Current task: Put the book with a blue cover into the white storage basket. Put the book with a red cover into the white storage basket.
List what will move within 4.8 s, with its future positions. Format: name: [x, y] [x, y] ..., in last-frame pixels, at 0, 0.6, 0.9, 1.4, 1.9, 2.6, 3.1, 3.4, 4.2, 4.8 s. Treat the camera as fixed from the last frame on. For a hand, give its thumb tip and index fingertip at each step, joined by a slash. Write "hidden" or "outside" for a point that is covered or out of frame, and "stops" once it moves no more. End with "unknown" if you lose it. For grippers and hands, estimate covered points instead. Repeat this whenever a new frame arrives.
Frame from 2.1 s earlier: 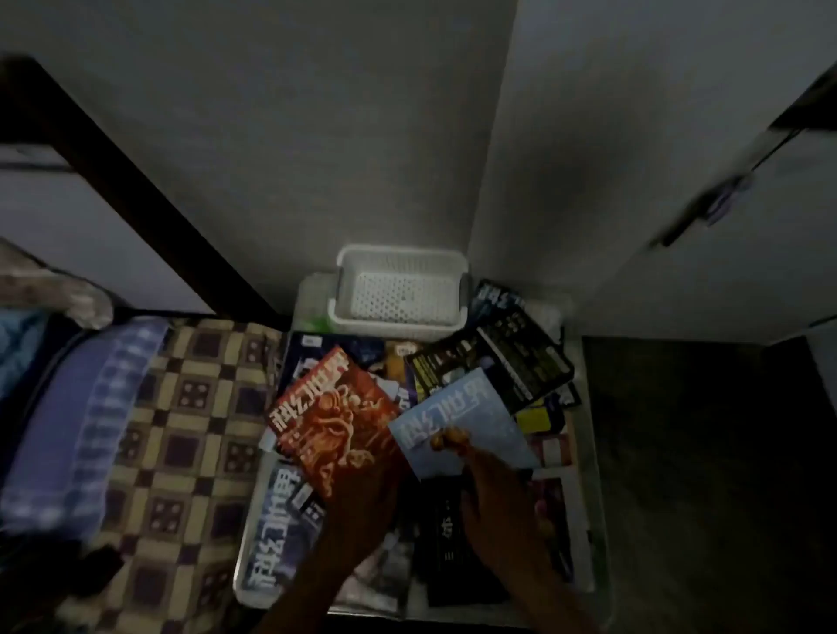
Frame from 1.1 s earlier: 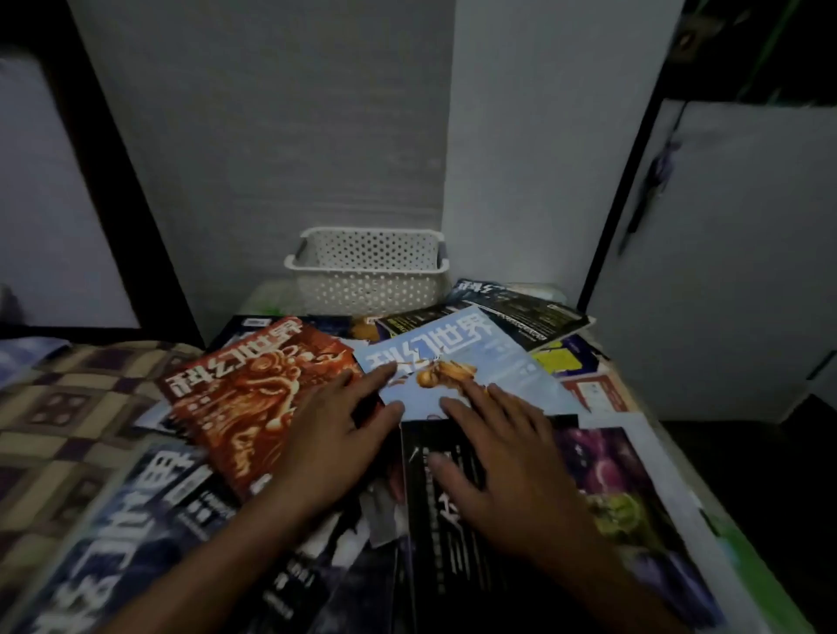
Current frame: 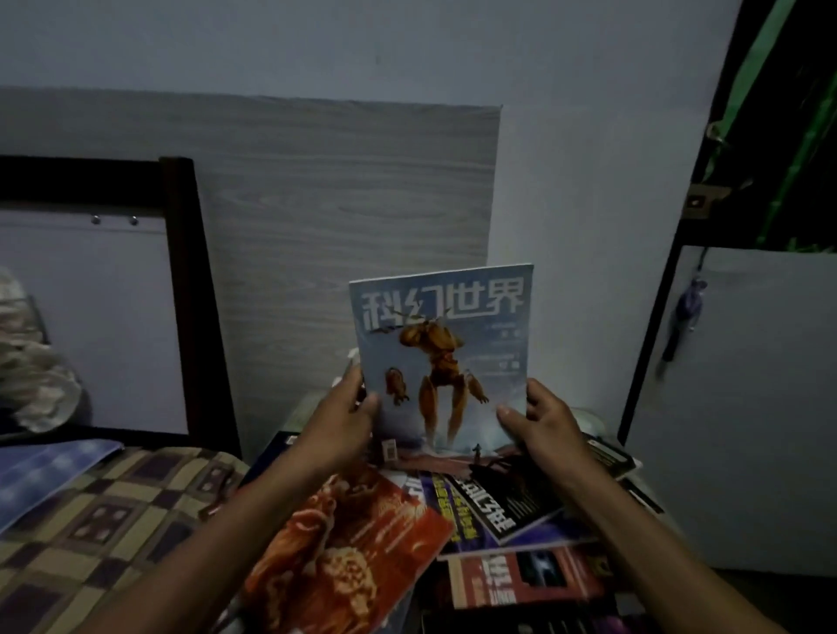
light blue magazine with orange robot cover: [443, 369] [407, 312] [405, 323] [407, 328] [407, 328] [407, 328] [407, 328] hidden hidden hidden
red-orange illustrated magazine: [337, 549] [337, 549] [337, 549] [337, 549] [343, 552] [334, 536] [338, 459] [381, 312] [408, 322] [395, 336]
left hand: [380, 386]/[393, 363] [365, 325]/[367, 321] [367, 336]/[368, 332] [350, 334]/[345, 320] [331, 507]/[315, 502] [308, 491]/[275, 479] [297, 462]/[281, 417] [326, 318]/[338, 304] [370, 338]/[369, 330] [335, 359]/[327, 348]
right hand: [496, 407]/[491, 390] [456, 315]/[454, 319] [455, 332]/[453, 332] [472, 340]/[479, 333] [457, 481]/[455, 476] [401, 535]/[415, 509] [403, 467]/[410, 442] [436, 325]/[433, 315] [450, 334]/[457, 334] [473, 353]/[479, 346]

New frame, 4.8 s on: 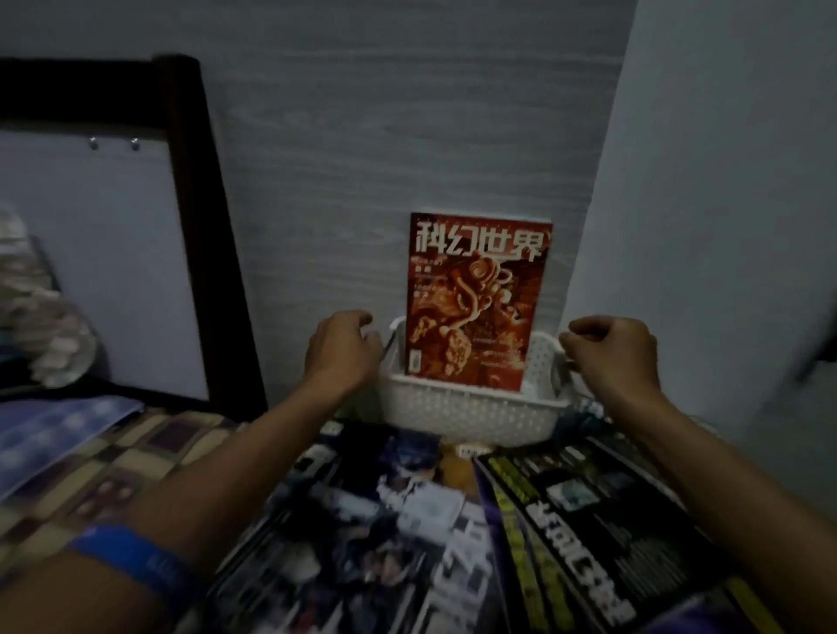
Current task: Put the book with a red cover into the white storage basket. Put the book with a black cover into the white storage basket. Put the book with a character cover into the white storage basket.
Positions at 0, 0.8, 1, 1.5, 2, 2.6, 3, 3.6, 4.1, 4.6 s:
black-purple magazine with eye-shaped sphere cover: [373, 549] [345, 548] [317, 579] [346, 448] [393, 442] [476, 284] [469, 295] [494, 334] stops
dark magazine with gray character cover: [608, 529] [608, 529] [608, 529] [608, 529] [608, 529] [608, 529] [608, 529] [608, 529] [646, 547] [679, 434]
left hand: [373, 331]/[365, 316] [235, 562]/[207, 568] [216, 566]/[178, 586] [211, 499]/[188, 519] [279, 435]/[287, 392] [406, 285]/[406, 286] [406, 300]/[403, 310] [462, 453]/[465, 439] [519, 560]/[539, 544] [582, 524]/[519, 342]
right hand: [560, 336]/[567, 327] outside outside [474, 434]/[588, 298] [494, 403]/[482, 387] [533, 277]/[539, 284] [525, 290]/[534, 307] [571, 446]/[569, 447] outside/[614, 551] outside

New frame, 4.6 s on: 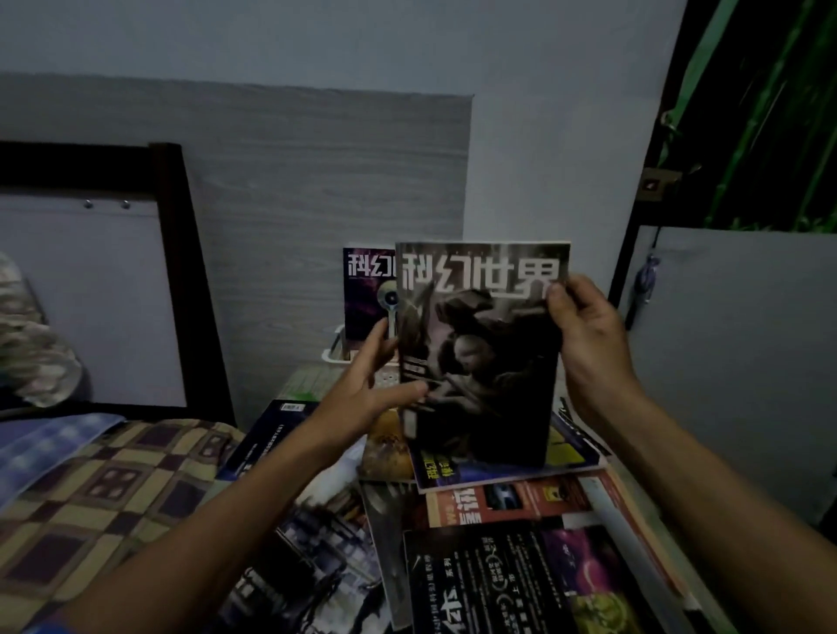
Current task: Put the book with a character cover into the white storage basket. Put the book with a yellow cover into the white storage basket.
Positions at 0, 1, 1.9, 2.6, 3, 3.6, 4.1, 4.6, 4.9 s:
dark magazine with gray character cover: [480, 353] [387, 267] [389, 304] [394, 306] [394, 306] [394, 306] [394, 306] hidden hidden
magazine with golden dragon cover and purple-yellow back: [510, 464] [510, 464] [510, 464] [491, 440] [475, 383] [447, 357] [396, 269] [398, 307] [395, 310]
left hand: [420, 380]/[397, 313] [343, 265]/[343, 261] [349, 309]/[347, 309] [448, 486]/[443, 459] [428, 373]/[416, 317] [372, 369]/[381, 352] [333, 271]/[334, 265] [343, 297]/[346, 287] [345, 294]/[346, 279]
right hand: [546, 287]/[531, 286] [435, 272]/[436, 268] [439, 319]/[444, 310] [495, 495]/[481, 440] [518, 396]/[498, 378] [493, 352]/[503, 335] [437, 263]/[439, 254] [435, 290]/[437, 283] [433, 300]/[437, 295]

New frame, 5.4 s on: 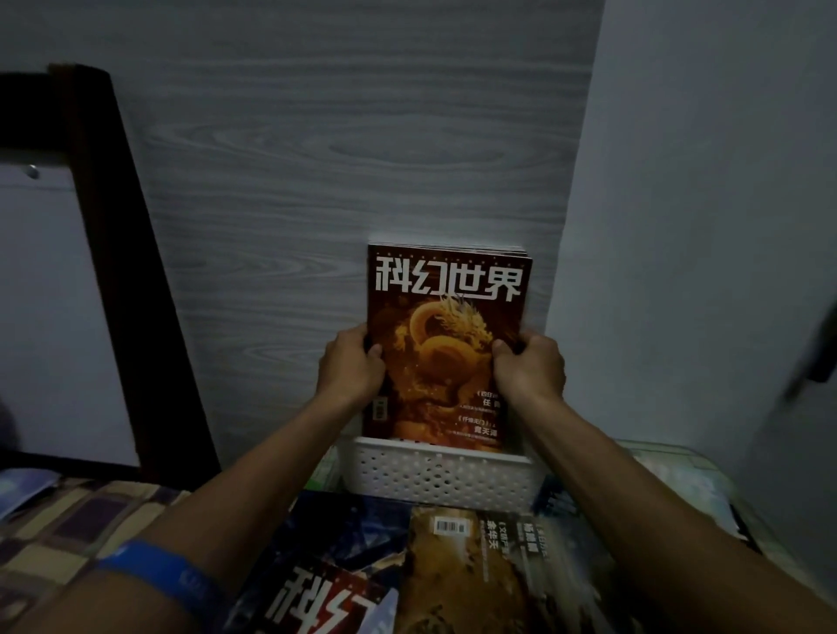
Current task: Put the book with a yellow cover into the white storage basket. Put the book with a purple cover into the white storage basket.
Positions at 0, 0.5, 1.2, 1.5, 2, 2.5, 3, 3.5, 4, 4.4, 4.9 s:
magazine with purple spaceship cover and black back: hidden hidden hidden hidden hidden outside [493, 287] [442, 345] [443, 353] [441, 353] [450, 364]
left hand: [376, 342]/[383, 332] [370, 391]/[374, 355] outside outside unknown
right hand: [501, 337]/[506, 331] [550, 403]/[540, 388] outside unknown

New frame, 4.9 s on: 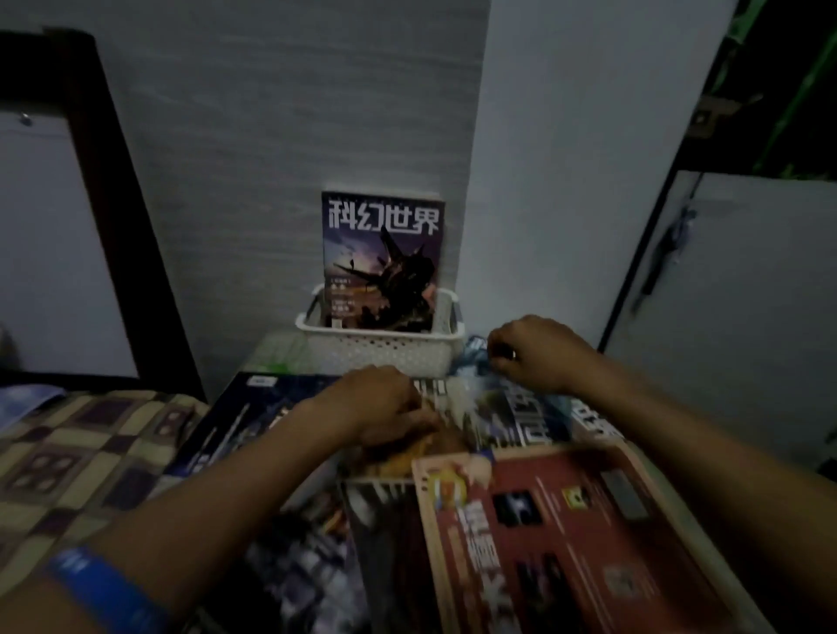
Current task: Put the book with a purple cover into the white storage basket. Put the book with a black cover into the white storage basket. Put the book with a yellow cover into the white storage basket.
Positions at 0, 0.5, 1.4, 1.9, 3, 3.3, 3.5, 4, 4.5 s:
black magazine with blue glow cover and red back: [562, 543] [587, 584] [467, 316] [409, 301] [380, 257] [381, 263] stops
left hand: [438, 414]/[409, 422] [483, 484]/[471, 470] [390, 289]/[410, 291] [325, 325]/[331, 316] [329, 273]/[329, 269] [331, 280]/[328, 275] [330, 283]/[320, 263] [320, 281]/[306, 261] [413, 396]/[416, 382]
right hand: [493, 362]/[492, 359] [552, 511]/[552, 472] [524, 339]/[522, 309] [488, 309]/[487, 306] [434, 260]/[438, 257] [432, 273]/[437, 274] [428, 274]/[435, 269] [447, 275]/[444, 276] [459, 482]/[457, 434]

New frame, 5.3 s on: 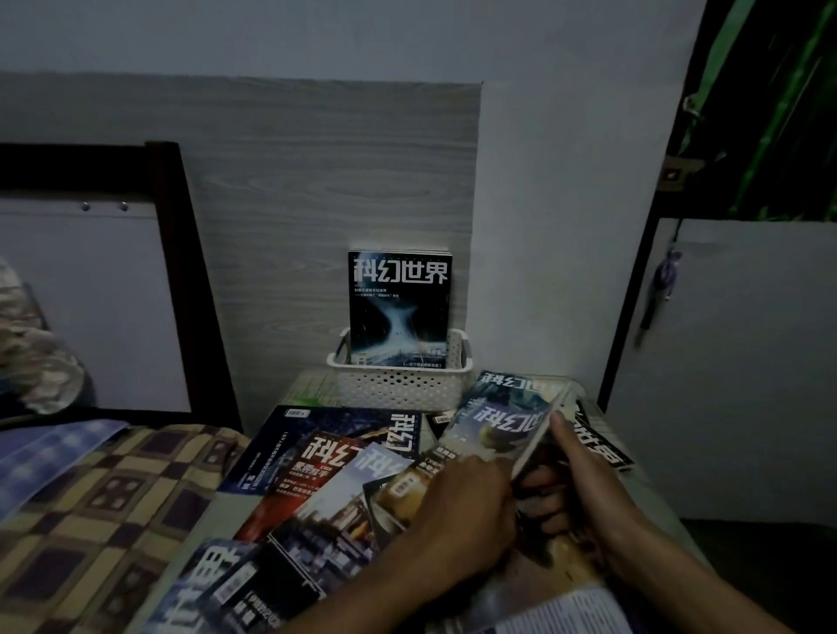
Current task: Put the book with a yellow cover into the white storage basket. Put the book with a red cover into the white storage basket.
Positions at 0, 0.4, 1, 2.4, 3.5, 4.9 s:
magazine with yellow desert cover: [458, 457] [489, 468] [501, 381] [398, 314] [389, 314] [389, 314]
magazine with dark red and tan cover: [536, 575] [536, 575] [536, 575] hidden [485, 518] [395, 244]
left hand: [508, 489]/[515, 475] [439, 434]/[414, 399] [423, 403]/[433, 387] [352, 328]/[351, 321] [448, 484]/[438, 466] [347, 266]/[347, 259]
right hand: [543, 415]/[520, 468] [538, 448]/[527, 427] [553, 387]/[550, 368] [440, 317]/[443, 325] [498, 528]/[488, 468] [450, 260]/[448, 253]

